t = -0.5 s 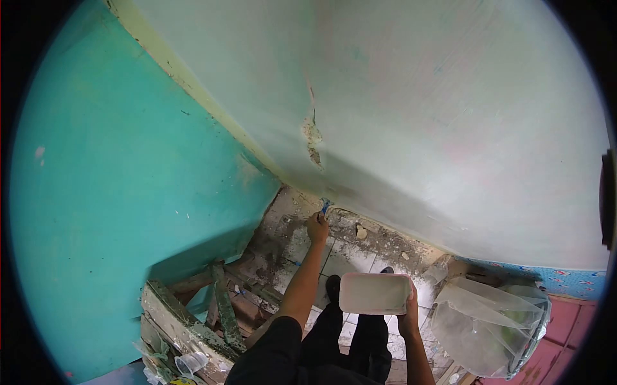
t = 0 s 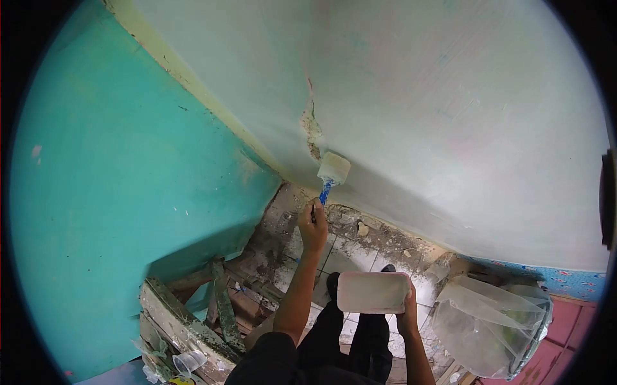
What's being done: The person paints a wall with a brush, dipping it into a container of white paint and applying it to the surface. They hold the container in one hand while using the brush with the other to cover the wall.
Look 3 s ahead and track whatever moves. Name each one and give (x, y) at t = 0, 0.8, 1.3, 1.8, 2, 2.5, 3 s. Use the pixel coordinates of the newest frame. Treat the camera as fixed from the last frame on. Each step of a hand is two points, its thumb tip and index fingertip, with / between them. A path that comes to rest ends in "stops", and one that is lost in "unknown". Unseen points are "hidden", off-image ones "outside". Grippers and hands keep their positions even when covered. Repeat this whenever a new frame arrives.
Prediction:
paint brush with blue handle: (331, 178) (325, 186) (322, 195) (318, 183) (322, 186) (338, 199) (349, 190)
left hand: (319, 202)/(322, 202) (316, 198)/(317, 208) (319, 205)/(318, 208) (310, 202)/(313, 210) (318, 202)/(321, 207) (331, 208)/(331, 214) (346, 206)/(347, 210)

